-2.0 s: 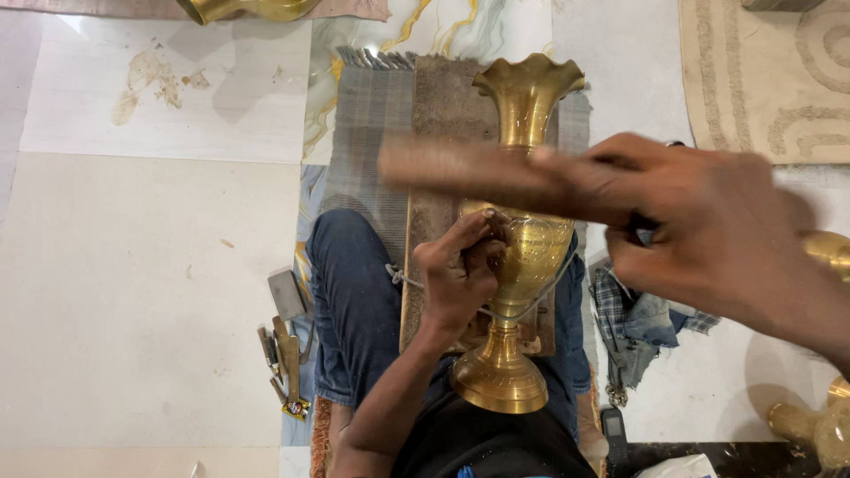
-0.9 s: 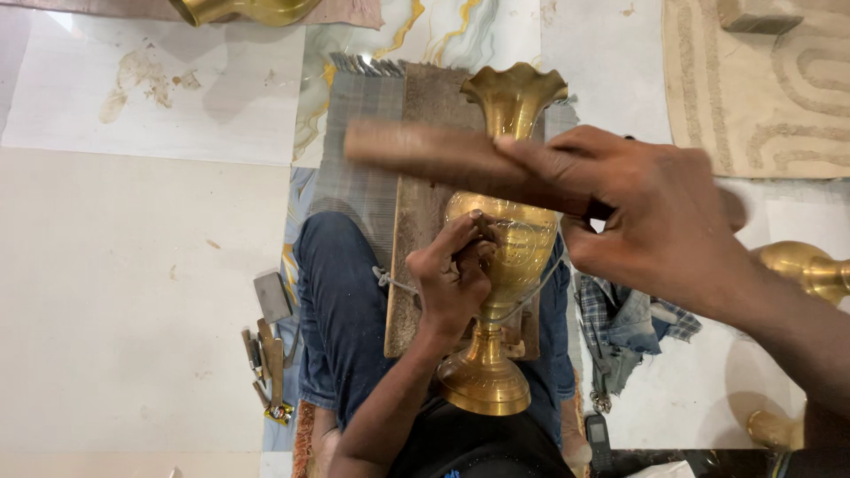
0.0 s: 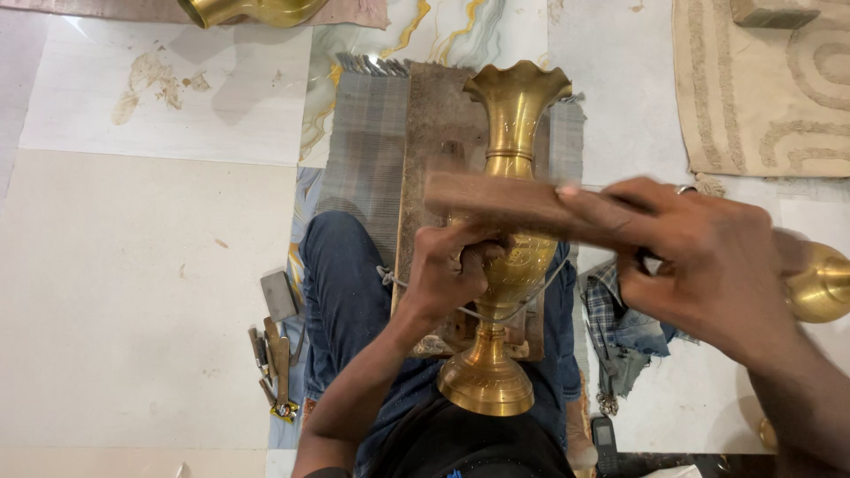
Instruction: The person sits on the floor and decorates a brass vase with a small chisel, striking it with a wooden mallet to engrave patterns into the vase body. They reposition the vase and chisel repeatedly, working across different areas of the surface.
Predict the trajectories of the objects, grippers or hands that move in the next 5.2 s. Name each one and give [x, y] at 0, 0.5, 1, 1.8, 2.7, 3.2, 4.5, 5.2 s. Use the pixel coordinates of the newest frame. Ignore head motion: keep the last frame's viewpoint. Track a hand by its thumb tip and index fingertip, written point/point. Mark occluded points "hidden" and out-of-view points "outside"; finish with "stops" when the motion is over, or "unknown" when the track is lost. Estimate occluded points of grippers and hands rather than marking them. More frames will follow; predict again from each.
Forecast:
wooden mallet stick: [604, 223] [626, 270] [618, 292] [577, 212] [543, 200] [546, 211] [638, 374] [560, 255]
small chisel: [497, 239] [515, 247] [516, 258] [482, 243] [470, 247] [478, 250] [528, 290] [483, 249]
left hand: [485, 239]/[511, 224] [497, 254]/[529, 240] [489, 261]/[528, 247] [481, 253]/[493, 239] [474, 250]/[478, 234] [472, 256]/[489, 244] [512, 295]/[543, 290] [470, 255]/[490, 235]
right hand: [622, 240]/[584, 177] [640, 309]/[658, 258] [620, 323]/[648, 287] [611, 252]/[521, 196] [571, 244]/[488, 180] [582, 249]/[501, 186] [611, 363]/[658, 347] [576, 292]/[587, 245]

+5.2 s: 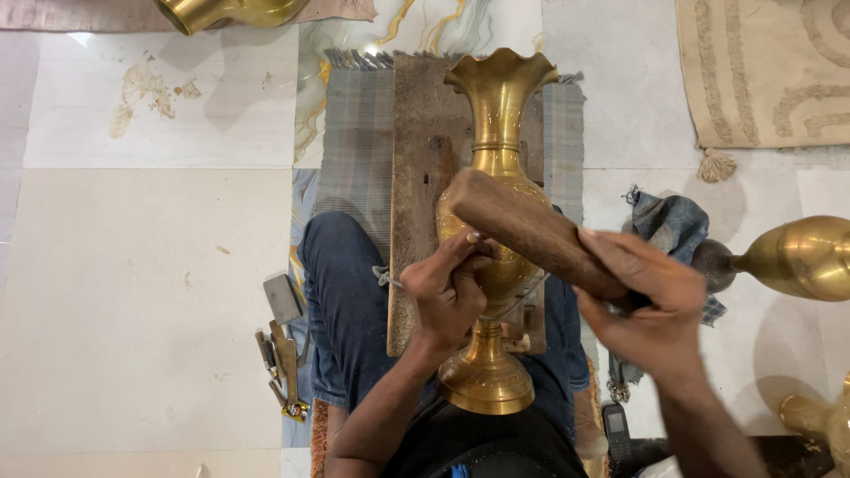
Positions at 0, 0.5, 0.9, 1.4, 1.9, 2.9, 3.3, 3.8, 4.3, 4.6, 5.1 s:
wooden mallet stick: [558, 246] [590, 225] [571, 223] [547, 240] [592, 251] [565, 303] [577, 266] [555, 265] [539, 262] [593, 260] [582, 255]
small chisel: [479, 243] [461, 268] [462, 265] hidden hidden [497, 259] hidden hidden hidden hidden hidden
left hand: [467, 250]/[485, 228] [466, 262]/[476, 246] [462, 255]/[465, 237] [460, 267]/[470, 262] [468, 269]/[474, 255] [506, 285]/[508, 250] [461, 269]/[480, 255] [463, 276]/[463, 269] [459, 271]/[460, 262] [468, 272]/[472, 263] [477, 278]/[486, 256]
right hand: [576, 283]/[584, 235] [585, 280]/[489, 210] [586, 248]/[502, 202] [550, 257]/[458, 230] [618, 280]/[535, 234] [559, 347]/[592, 303] [602, 282]/[571, 242] [563, 278]/[484, 238] [534, 291]/[474, 240] [580, 276]/[511, 243] [607, 278]/[582, 234]

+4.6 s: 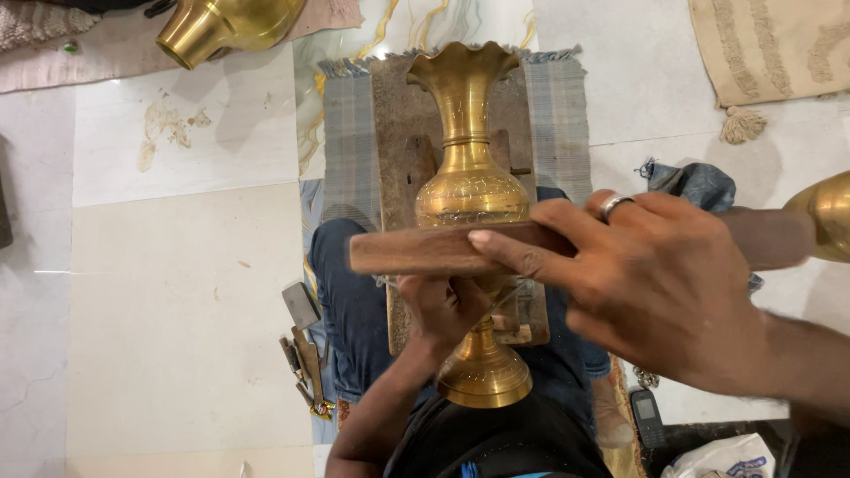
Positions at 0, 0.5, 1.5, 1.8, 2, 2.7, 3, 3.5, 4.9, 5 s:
wooden mallet stick: [578, 246] [572, 241] [510, 410] [514, 419] [521, 425] [636, 340] [630, 343] [600, 305] [598, 247] [607, 244]
small chisel: hidden hidden [496, 197] [501, 202] [474, 220] [528, 275] [538, 284] [509, 238] [499, 244] [499, 245]
left hand: [467, 266]/[470, 257] [479, 271]/[484, 249] [495, 221]/[501, 172] [501, 222]/[508, 174] [480, 238]/[489, 209] [498, 280]/[550, 276] [501, 276]/[548, 280] [493, 249]/[522, 225] [485, 266]/[499, 251] [473, 269]/[508, 236]
right hand: [570, 262]/[490, 237] [604, 261]/[565, 220] [521, 385]/[522, 373] [510, 393]/[516, 387] [509, 402]/[514, 395] [585, 351]/[618, 328] [607, 348]/[628, 339] [579, 344]/[617, 298] [613, 271]/[594, 216] [610, 275]/[616, 206]

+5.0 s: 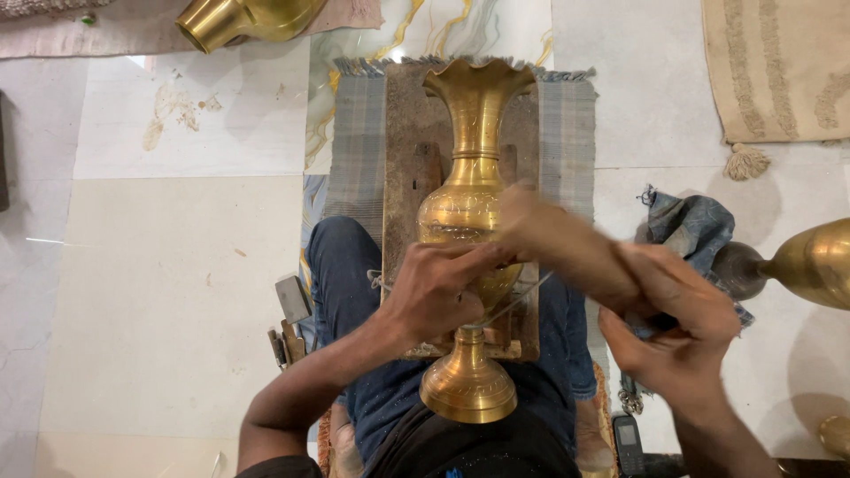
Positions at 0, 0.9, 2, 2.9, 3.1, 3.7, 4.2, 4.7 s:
wooden mallet stick: [604, 268] [586, 335] [614, 368] [593, 334] [597, 330] [570, 273] [608, 261] [621, 279]
small chisel: [497, 258] [525, 283] [532, 294] [527, 275] [521, 272] [476, 246] [497, 249] [516, 253]
left hand: [469, 280]/[506, 250] [499, 284]/[548, 280] [499, 283]/[544, 293] [482, 282]/[544, 270] [480, 285]/[527, 270] [467, 249]/[475, 229] [463, 265]/[475, 252] [479, 276]/[518, 238]
right hand: [605, 298]/[617, 231] [587, 370]/[625, 344] [564, 371]/[599, 352] [591, 373]/[625, 342] [592, 374]/[617, 340] [568, 312]/[589, 254] [629, 284]/[581, 224] [613, 309]/[632, 249]

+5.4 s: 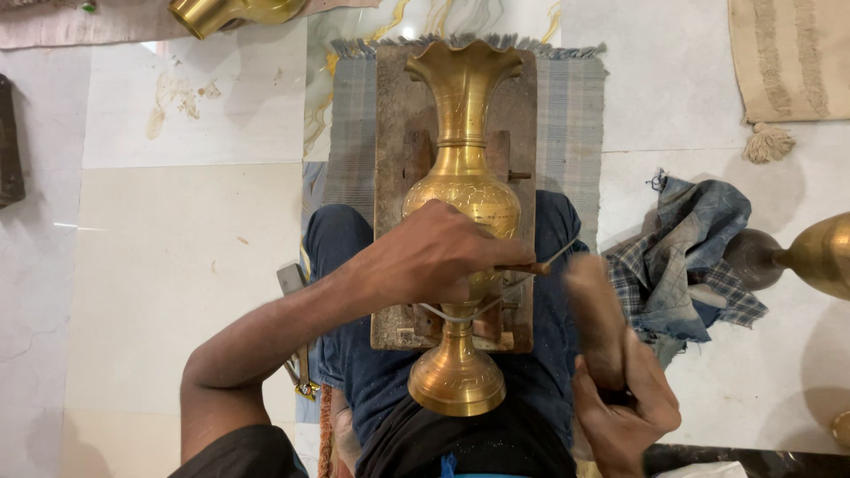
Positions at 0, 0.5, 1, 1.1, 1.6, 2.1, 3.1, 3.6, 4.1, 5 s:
wooden mallet stick: [600, 329] [554, 323] [614, 334] [585, 321] [629, 298] [587, 291] [610, 248] [604, 241] [606, 278] [572, 310]
small chisel: [523, 267] [522, 256] [525, 268] [520, 263] [521, 251] [479, 234] [489, 229] [493, 227] [509, 241] [525, 257]
left hand: [467, 265]/[533, 256] [479, 254]/[538, 246] [488, 253]/[536, 264] [470, 252]/[535, 251] [465, 268]/[529, 241] [465, 237]/[482, 216] [449, 248]/[466, 232] [459, 263]/[492, 215] [461, 257]/[514, 233] [481, 238]/[533, 247]
right hand: [586, 361]/[629, 331] [540, 361]/[567, 312] [581, 352]/[621, 326] [582, 351]/[622, 321] [604, 340]/[633, 291] [600, 341]/[620, 280] [628, 279]/[576, 220] [630, 295]/[625, 217] [608, 331]/[626, 273] [551, 348]/[588, 307]

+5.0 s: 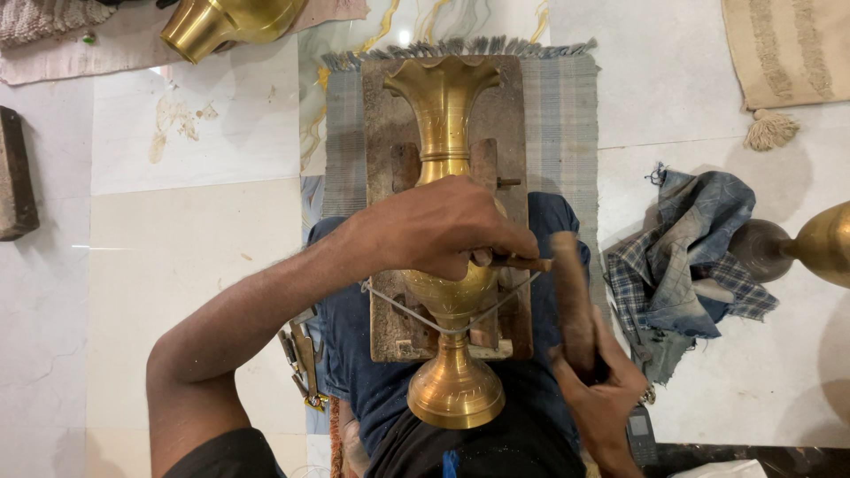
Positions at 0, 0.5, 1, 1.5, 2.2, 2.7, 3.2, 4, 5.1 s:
wooden mallet stick: [575, 312] [590, 326] [599, 282] [619, 249] [557, 270] [616, 229] [597, 216] [568, 297] [640, 260]
small chisel: [521, 263] [520, 265] [505, 245] [495, 243] [448, 227] [441, 246] [474, 229] [516, 244] [507, 231]
left hand: [476, 245]/[528, 252] [459, 253]/[527, 252] [458, 265]/[514, 235] [455, 282]/[490, 229] [456, 236]/[445, 205] [456, 235]/[454, 214] [464, 269]/[472, 211] [469, 234]/[534, 229] [467, 247]/[520, 216]
right hand: [555, 352]/[591, 308] [567, 353]/[606, 325] [609, 334]/[628, 275] [624, 304]/[652, 234] [556, 326]/[577, 267] [627, 256]/[580, 185] [629, 260]/[607, 175] [555, 343]/[582, 292] [627, 300]/[659, 240]

